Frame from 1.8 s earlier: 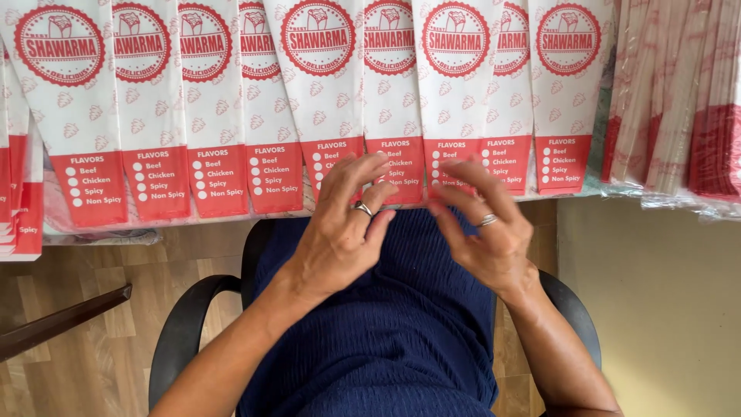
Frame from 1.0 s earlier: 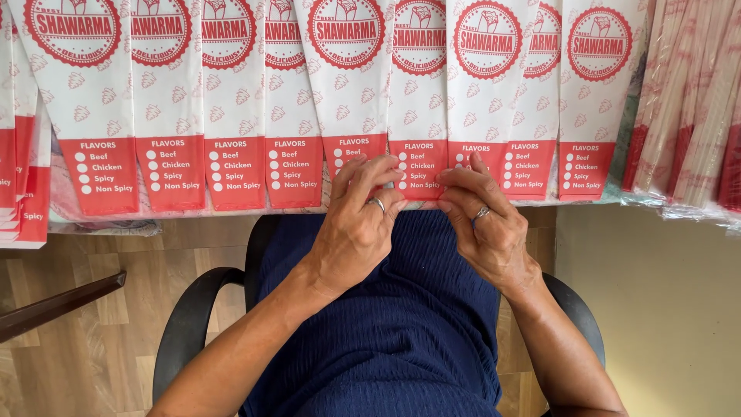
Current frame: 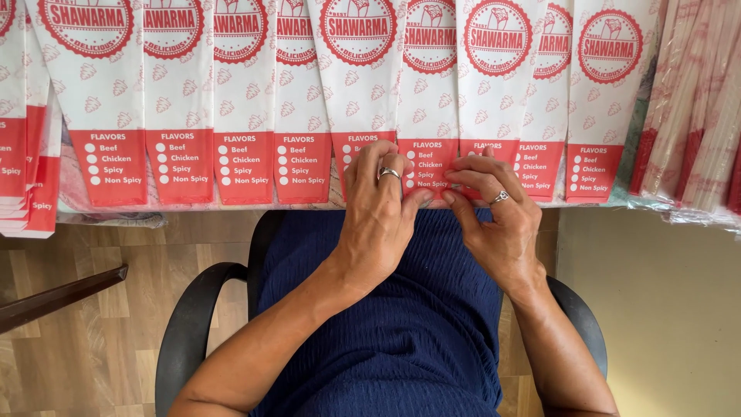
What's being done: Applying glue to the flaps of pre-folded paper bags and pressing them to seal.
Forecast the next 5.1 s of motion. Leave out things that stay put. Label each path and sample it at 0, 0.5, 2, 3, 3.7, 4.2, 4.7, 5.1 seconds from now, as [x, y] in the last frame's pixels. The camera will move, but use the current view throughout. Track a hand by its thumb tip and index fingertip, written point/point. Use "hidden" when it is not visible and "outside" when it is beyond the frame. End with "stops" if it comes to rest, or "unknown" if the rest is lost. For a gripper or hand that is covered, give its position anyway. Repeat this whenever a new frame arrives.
left hand: [427, 189]/[410, 174] [355, 208]/[355, 191] [344, 191]/[334, 178] [282, 206]/[280, 198] [281, 191]/[263, 196] [280, 186]/[269, 178] [258, 213]/[255, 198] [221, 207]/[216, 196]
right hand: [444, 185]/[448, 177] [393, 203]/[391, 194] [376, 183]/[378, 180] [317, 205]/[315, 197] [310, 192]/[319, 199] [294, 191]/[306, 180] [316, 187]/[301, 181] [244, 207]/[244, 200]

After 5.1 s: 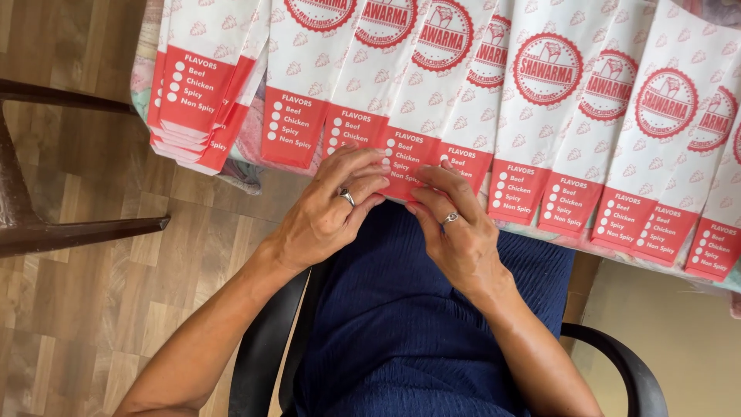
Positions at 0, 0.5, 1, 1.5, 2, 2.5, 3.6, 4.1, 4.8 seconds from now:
left hand: [385, 193]/[389, 181] [383, 182]/[376, 184] [393, 177]/[376, 171] [377, 171]/[375, 166] [330, 185]/[330, 167] [320, 176]/[322, 175] [319, 158]/[303, 147] [287, 176]/[286, 166] [248, 157]/[254, 156]
right hand: [410, 198]/[413, 192] [410, 188]/[418, 193] [410, 188]/[417, 180] [413, 183]/[416, 179] [379, 185]/[372, 174] [351, 186]/[355, 182] [339, 168]/[355, 166] [359, 174]/[350, 165] [286, 168]/[291, 166]

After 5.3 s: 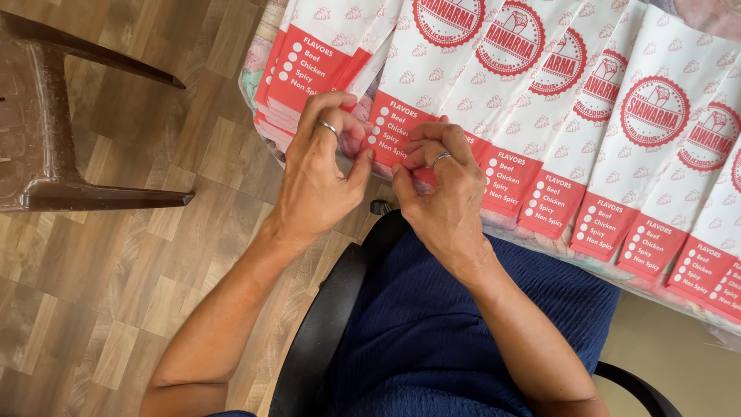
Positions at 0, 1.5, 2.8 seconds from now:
red and white shawarma paper bag: [427, 61] [433, 46] [453, 53]
left hand: [369, 145]/[360, 140] [396, 159]/[367, 127] [375, 160]/[399, 145]
right hand: [398, 161]/[410, 168] [402, 153]/[411, 148] [407, 167]/[423, 140]

